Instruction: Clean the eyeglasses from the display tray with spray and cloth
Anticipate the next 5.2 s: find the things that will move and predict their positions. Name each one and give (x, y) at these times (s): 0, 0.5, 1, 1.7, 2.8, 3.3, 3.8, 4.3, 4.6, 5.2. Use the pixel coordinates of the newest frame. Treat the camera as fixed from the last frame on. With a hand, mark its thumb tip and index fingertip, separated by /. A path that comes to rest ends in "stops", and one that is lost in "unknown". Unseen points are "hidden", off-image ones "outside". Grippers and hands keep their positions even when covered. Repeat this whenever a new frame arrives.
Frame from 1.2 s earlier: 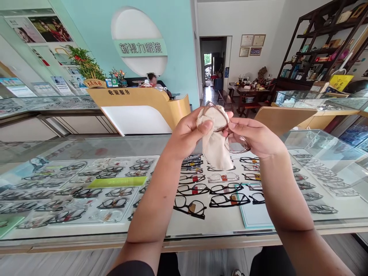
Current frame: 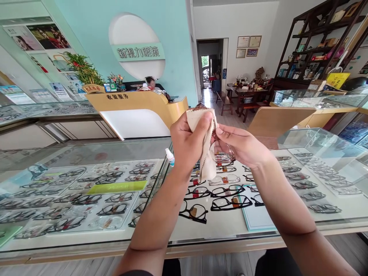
clear pink-framed eyeglasses: (219, 135) (220, 128) (227, 123) (231, 134) (213, 105) (221, 99) (226, 101) (227, 104) stops
beige cleaning cloth: (205, 140) (209, 138) (197, 130) (197, 132) (171, 125) (176, 124) (185, 127) (190, 130) (190, 131) (188, 127)
left hand: (211, 112)/(210, 120) (223, 125)/(215, 109) (183, 99)/(197, 106) (228, 144)/(218, 102) (209, 118)/(169, 83) (206, 117)/(177, 83) (212, 119)/(184, 88) (220, 123)/(189, 93) (219, 122)/(190, 95) (219, 121)/(191, 96)
right hand: (214, 128)/(210, 137) (220, 127)/(210, 131) (228, 116)/(223, 127) (231, 124)/(233, 145) (234, 127)/(251, 88) (241, 121)/(258, 84) (246, 120)/(259, 80) (241, 118)/(253, 88) (241, 119)/(250, 88) (240, 118)/(246, 98)

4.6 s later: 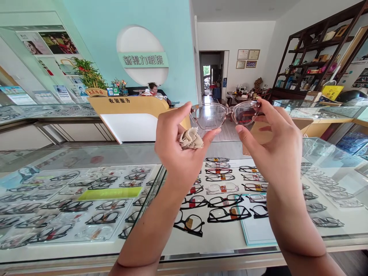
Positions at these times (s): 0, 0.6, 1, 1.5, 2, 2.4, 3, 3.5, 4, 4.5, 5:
clear pink-framed eyeglasses: (227, 114) (226, 114) (225, 115) (222, 110) (224, 110) (224, 110) (221, 110) (219, 114) (223, 115) (223, 111) (227, 116)
beige cleaning cloth: (190, 139) (188, 135) (189, 135) (184, 131) (186, 129) (188, 129) (189, 131) (189, 135) (193, 137) (190, 131) (192, 137)
left hand: (219, 131)/(191, 104) (219, 129)/(193, 105) (221, 132)/(192, 105) (214, 130)/(186, 98) (214, 128)/(189, 98) (213, 126)/(192, 102) (213, 126)/(186, 102) (216, 131)/(183, 104) (220, 132)/(187, 103) (214, 126)/(188, 101) (219, 130)/(185, 100)
right hand: (241, 128)/(250, 100) (239, 128)/(245, 108) (238, 129)/(241, 118) (235, 127)/(248, 103) (233, 129)/(260, 94) (234, 127)/(257, 93) (236, 128)/(253, 92) (234, 128)/(243, 103) (234, 128)/(245, 103) (233, 129)/(258, 93) (278, 113)/(268, 108)

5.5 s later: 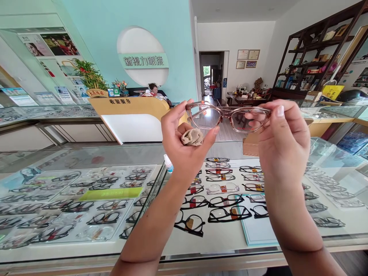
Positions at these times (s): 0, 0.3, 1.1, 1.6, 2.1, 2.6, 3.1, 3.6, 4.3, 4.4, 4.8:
clear pink-framed eyeglasses: (227, 117) (225, 118) (225, 116) (222, 133) (233, 125) (242, 149) (250, 161) (253, 162) (257, 164) stops
beige cleaning cloth: (192, 137) (188, 140) (206, 163) (205, 171) (210, 172) (191, 143) (192, 143) (200, 147) (218, 194) (220, 206) (230, 207)
left hand: (221, 132)/(189, 103) (223, 136)/(185, 107) (208, 119)/(199, 118) (218, 125)/(221, 137) (225, 118)/(228, 138) (190, 122)/(190, 114) (190, 123)/(195, 116) (212, 126)/(207, 128) (232, 195)/(217, 206) (233, 206)/(220, 216) (233, 215)/(229, 213)
right hand: (281, 110)/(261, 110) (274, 108)/(262, 115) (254, 119)/(246, 114) (217, 150)/(218, 127) (225, 145)/(229, 130) (245, 157)/(246, 153) (252, 162)/(252, 162) unknown

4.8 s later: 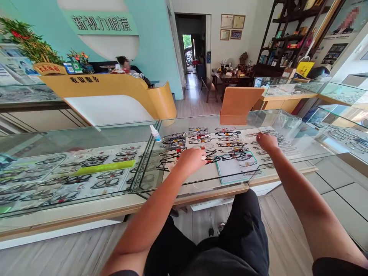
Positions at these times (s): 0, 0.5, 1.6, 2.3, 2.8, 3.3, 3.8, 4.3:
beige cleaning cloth: (204, 157) hidden (84, 172) (169, 112) (172, 117) (171, 119) (175, 122) (166, 116)
black-framed eyeglasses: (209, 159) (209, 159) (137, 162) (189, 125) (190, 126) (190, 125) (195, 126) (185, 122)
left hand: (205, 161)/(203, 161) (204, 162)/(204, 161) (134, 166)/(131, 166) (186, 124)/(185, 128) (190, 130)/(190, 129) (189, 129)/(190, 129) (193, 132)/(193, 131) (186, 126)/(186, 126)
right hand: (258, 138)/(257, 139) (264, 131)/(264, 131) (173, 162)/(175, 167) (195, 125)/(195, 128) (191, 125)/(194, 130) (204, 118)/(208, 112) (201, 126)/(204, 111) (206, 131)/(199, 118)

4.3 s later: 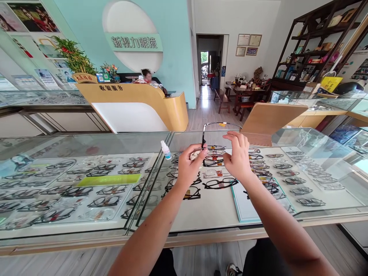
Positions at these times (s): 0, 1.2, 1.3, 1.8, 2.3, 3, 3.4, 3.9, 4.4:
beige cleaning cloth: (194, 156) (201, 159) (202, 158) (188, 169) (186, 172) stops
black-framed eyeglasses: (205, 143) (215, 148) (215, 148) (218, 146) (218, 146) (218, 146) (215, 147) (208, 154) (207, 155)
small white spray bottle: (166, 150) (166, 150) (166, 150) (166, 150) (164, 146) (162, 141) (184, 148) (193, 155) (194, 157)
left hand: (207, 149)/(205, 147) (217, 159)/(203, 154) (217, 160)/(203, 154) (188, 150)/(185, 145) (178, 144)/(175, 140) (168, 145)/(166, 143) (181, 140)/(187, 146) (194, 148)/(198, 159) (198, 152)/(197, 161)
right hand: (229, 155)/(223, 139) (210, 154)/(210, 156) (211, 154)/(210, 156) (215, 150)/(215, 151) (216, 150)/(216, 151) (216, 149)/(214, 151) (214, 150)/(211, 154) (208, 156)/(204, 161) (207, 158)/(205, 165)

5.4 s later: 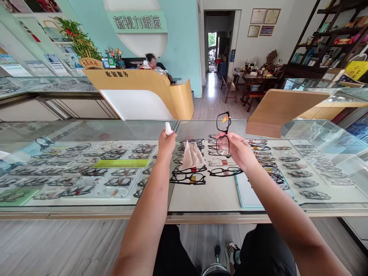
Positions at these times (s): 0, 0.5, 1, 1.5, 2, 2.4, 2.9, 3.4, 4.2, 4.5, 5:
beige cleaning cloth: (191, 156) (191, 156) (193, 157) (193, 157) (194, 156) (193, 155) (213, 143) (221, 148) (218, 160) (217, 157) (219, 156)
small white spray bottle: (168, 130) (165, 138) stops
left hand: (177, 133)/(174, 133) (173, 139)/(166, 135) (189, 144)/(185, 148) (190, 147)/(186, 150) (189, 147)/(187, 149) (186, 142)/(185, 144) (200, 136)/(194, 140) (216, 145)/(213, 149) (224, 150)/(220, 147) (219, 146)/(220, 152) (226, 153)/(223, 149)
right hand: (228, 134)/(221, 138) (228, 133)/(222, 137) (228, 134)/(224, 138) (227, 134)/(222, 138) (227, 135)/(223, 138) (227, 135)/(222, 139) (231, 132)/(225, 134) (230, 133)/(224, 133) (222, 139)/(214, 140) (223, 139)/(215, 141) (224, 138)/(218, 143)

